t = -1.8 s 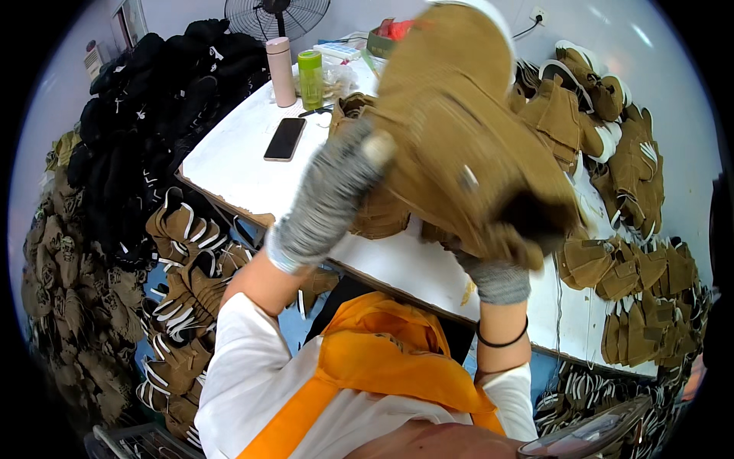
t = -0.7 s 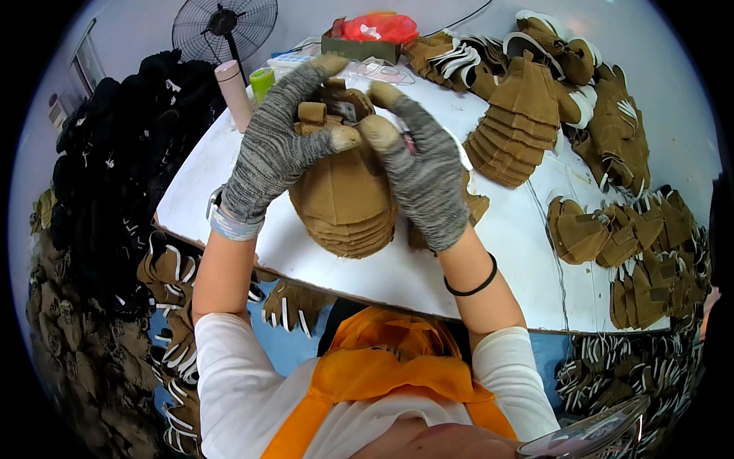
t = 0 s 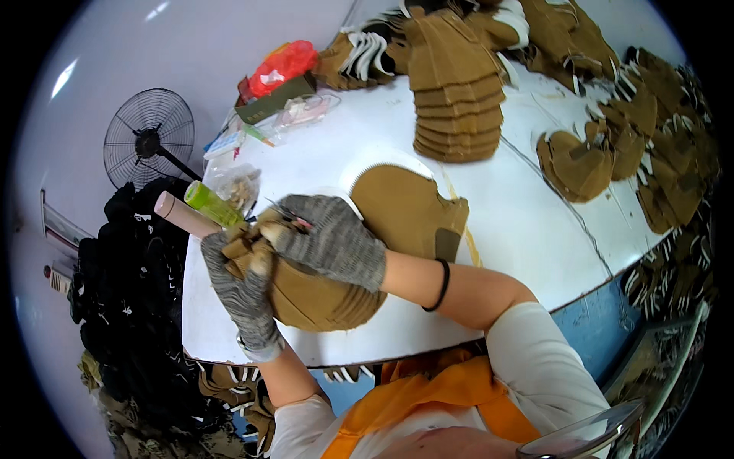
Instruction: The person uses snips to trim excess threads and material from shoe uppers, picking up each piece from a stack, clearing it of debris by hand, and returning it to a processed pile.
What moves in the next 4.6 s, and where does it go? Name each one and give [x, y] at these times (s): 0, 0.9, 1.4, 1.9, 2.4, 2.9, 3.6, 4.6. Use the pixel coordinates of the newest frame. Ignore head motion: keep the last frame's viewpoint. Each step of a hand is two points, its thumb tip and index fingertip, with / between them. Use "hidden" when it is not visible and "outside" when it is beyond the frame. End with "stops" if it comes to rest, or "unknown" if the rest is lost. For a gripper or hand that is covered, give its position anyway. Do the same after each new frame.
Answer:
stack of nested brown shoe uppers: [344, 306] [376, 288] stops
brown shoe upper with snap pocket: [411, 212] [402, 213] [443, 244] [461, 246] [542, 195] [483, 238] [465, 235] [453, 227]
brown shoe upper with black lining: hidden hidden hidden [402, 214] [450, 200] [403, 223] stops
pink thread snips: [295, 218] [443, 264] [496, 252] [544, 240] [627, 250] [592, 259] [536, 272] [548, 267]
left hand: [264, 253]/[235, 231] [418, 349]/[400, 327] [409, 294]/[404, 271] [438, 267]/[435, 239] [434, 203]/[422, 182] [492, 261]/[479, 217] [483, 276]/[462, 234] [458, 252]/[432, 215]
right hand: [270, 235]/[275, 222] [433, 282]/[430, 245] [508, 236]/[499, 221] [539, 236]/[518, 230] [620, 239]/[612, 216] [552, 277]/[546, 264] [522, 262]/[519, 247] [526, 259]/[529, 243]

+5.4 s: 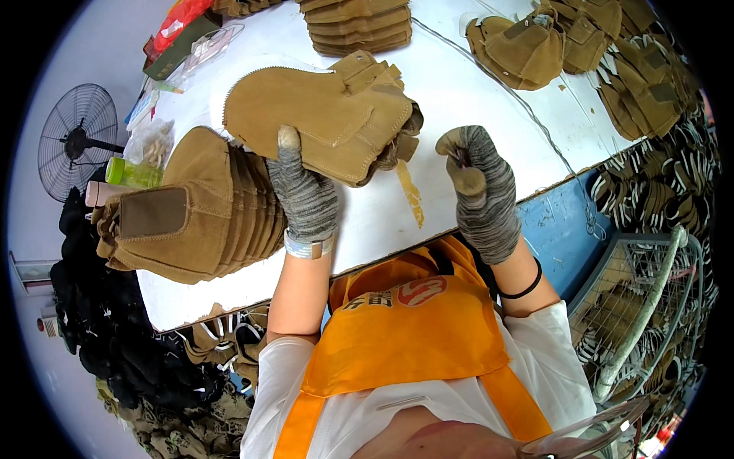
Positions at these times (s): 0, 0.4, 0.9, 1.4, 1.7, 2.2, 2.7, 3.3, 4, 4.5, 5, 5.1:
brown shoe upper with snap pocket: [323, 117] [327, 115] [324, 112] [325, 112] [325, 113] [325, 111] [349, 117] [367, 125] [346, 113] [372, 119] [397, 126] [399, 124]
pink thread snips: [461, 157] [398, 154] [388, 125] [384, 121] [387, 120] [398, 121] [462, 131] [488, 112] [444, 136] [470, 139] [496, 138] [500, 142]
left hand: [285, 135]/[297, 111] [286, 132]/[322, 110] [289, 131]/[327, 107] [289, 129]/[326, 107] [290, 129]/[328, 105] [290, 128]/[328, 103] [305, 136]/[341, 106] [298, 142]/[331, 109] [275, 136]/[315, 100] [287, 151]/[338, 111] [299, 156]/[353, 113] [298, 151]/[354, 111]
right hand: [444, 165]/[443, 144] [386, 165]/[406, 132] [386, 144]/[395, 121] [385, 140]/[391, 113] [392, 141]/[397, 115] [398, 140]/[405, 117] [427, 117]/[444, 99] [473, 123]/[458, 101] [400, 151]/[418, 105] [426, 146]/[452, 102] [454, 159]/[464, 123] [458, 163]/[468, 121]

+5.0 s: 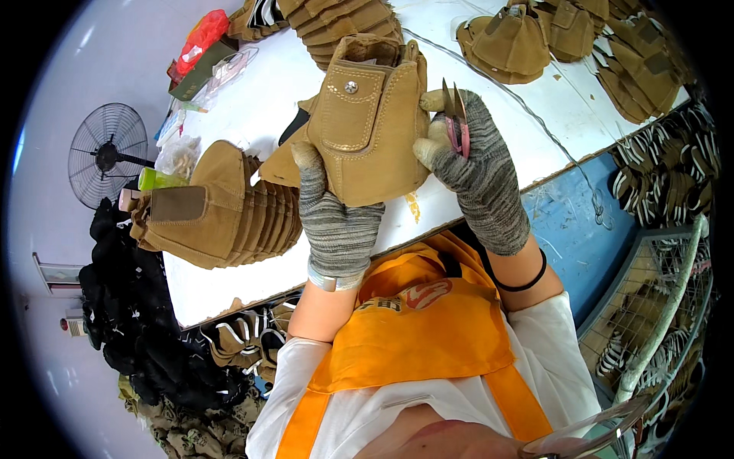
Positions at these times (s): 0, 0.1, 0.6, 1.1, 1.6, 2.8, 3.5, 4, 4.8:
brown shoe upper with snap pocket: [367, 124] [368, 122] [392, 148] [389, 158] [384, 172] [362, 152] [369, 150] [364, 153] [362, 152]
pink thread snips: [456, 123] [459, 125] [462, 108] [469, 101] [438, 102] [408, 179] [407, 181] [406, 184] [415, 173]
left hand: [291, 156]/[333, 118] [291, 152]/[335, 116] [336, 158]/[369, 135] [406, 195]/[386, 154] [390, 205]/[381, 153] [395, 186]/[367, 156] [396, 186]/[370, 155] [389, 193]/[365, 160] [389, 193]/[365, 157]
right hand: [417, 146]/[427, 114] [419, 149]/[428, 112] [414, 124]/[431, 97] [418, 120]/[428, 95] [402, 120]/[399, 109] [426, 181]/[419, 164] [428, 185]/[420, 170] [423, 188]/[420, 165] [435, 180]/[429, 162]

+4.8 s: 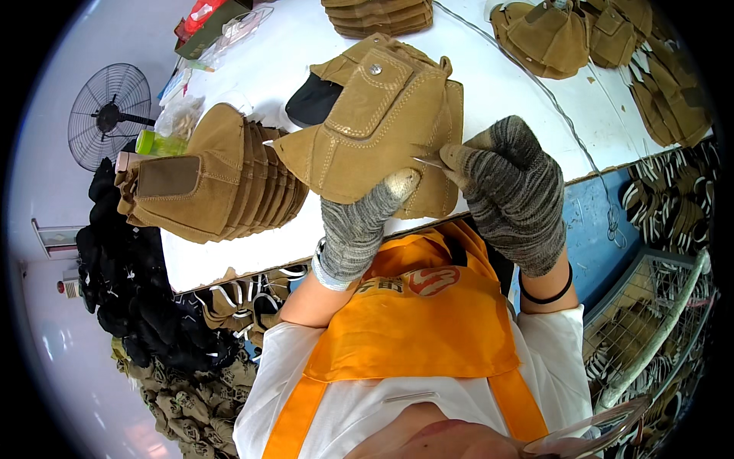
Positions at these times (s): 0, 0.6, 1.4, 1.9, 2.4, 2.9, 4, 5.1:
brown shoe upper with snap pocket: [378, 132] [390, 132] [391, 135] [390, 136] [389, 136] [384, 136] [403, 139] [381, 125]
pink thread snips: [436, 163] [441, 161] [447, 158] [449, 158] [446, 160] [442, 163] [534, 142] [510, 171]
left hand: [405, 183]/[380, 137] [421, 189]/[394, 140] [435, 198]/[400, 140] [432, 197]/[408, 149] [433, 196]/[409, 147] [440, 197]/[408, 145] [382, 182]/[389, 128] [366, 164]/[371, 122]
right hand: [457, 174]/[455, 153] [458, 174]/[457, 153] [472, 169]/[468, 151] [471, 174]/[468, 158] [471, 172]/[467, 155] [469, 177]/[468, 160] [511, 139]/[529, 122] [465, 170]/[482, 119]

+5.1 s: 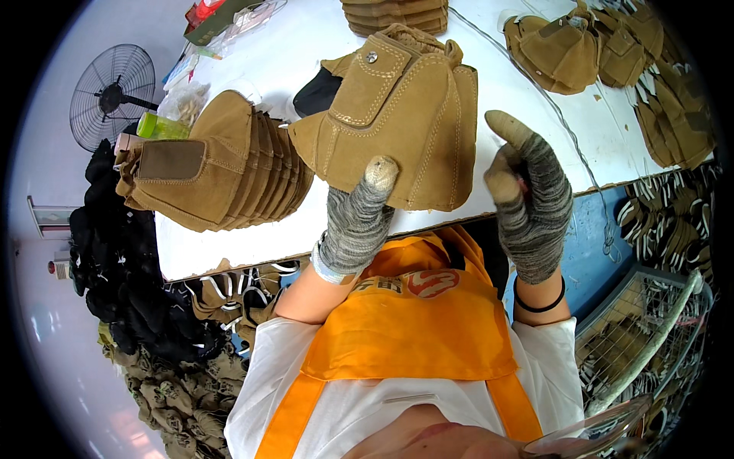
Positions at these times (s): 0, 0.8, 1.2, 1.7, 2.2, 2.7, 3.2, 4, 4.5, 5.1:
brown shoe upper with snap pocket: [396, 124] [369, 107] [369, 110] [403, 133] [394, 137] [395, 139] [388, 137] [376, 132] stops
pink thread snips: [520, 180] [509, 136] [490, 144] [506, 159] [494, 156] [519, 144] [505, 145] [452, 149] [433, 144] [436, 150]
left hand: [380, 162]/[384, 121] [308, 155]/[344, 95] [308, 160]/[345, 98] [418, 186]/[401, 145] [425, 195]/[398, 134] [438, 205]/[414, 142] [381, 184]/[382, 134] [392, 175]/[381, 134] [391, 173]/[382, 133] [417, 185]/[391, 140]
right hand: [477, 175]/[496, 127] [495, 158]/[512, 126] [468, 166]/[487, 130] [477, 161]/[496, 121] [453, 168]/[485, 118] [448, 159]/[501, 106] [450, 149]/[479, 114] [446, 160]/[466, 128] [434, 174]/[440, 138] [444, 178]/[448, 150]

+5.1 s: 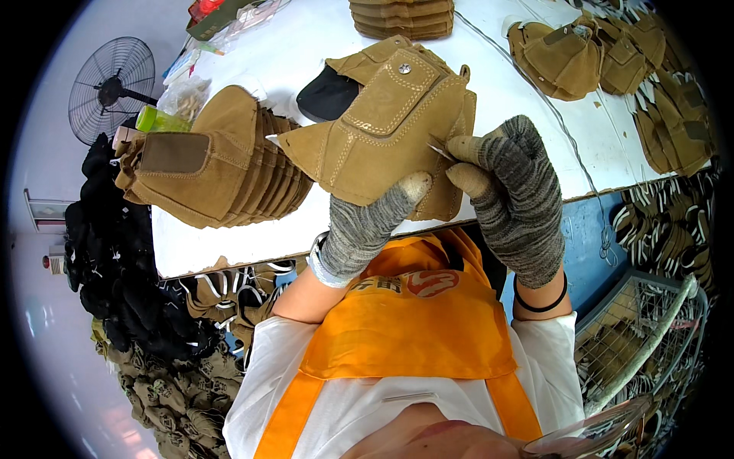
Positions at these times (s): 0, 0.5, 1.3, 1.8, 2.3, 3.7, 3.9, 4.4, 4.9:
pink thread snips: [445, 153] [446, 157] [445, 168] [450, 164] [448, 163] [521, 158] [532, 170] [508, 170] [504, 174]
left hand: [424, 186]/[398, 141] [420, 181]/[400, 138] [419, 186]/[399, 143] [418, 184]/[398, 140] [415, 191]/[398, 143] [384, 177]/[382, 138] [405, 179]/[390, 142] [418, 185]/[410, 147] [417, 176]/[412, 141]
right hand: [452, 180]/[457, 153] [453, 180]/[461, 155] [454, 193]/[458, 165] [458, 187]/[461, 161] [455, 194]/[457, 164] [541, 153]/[527, 125] [534, 155]/[524, 120] [452, 169]/[472, 144] [444, 168]/[463, 130]

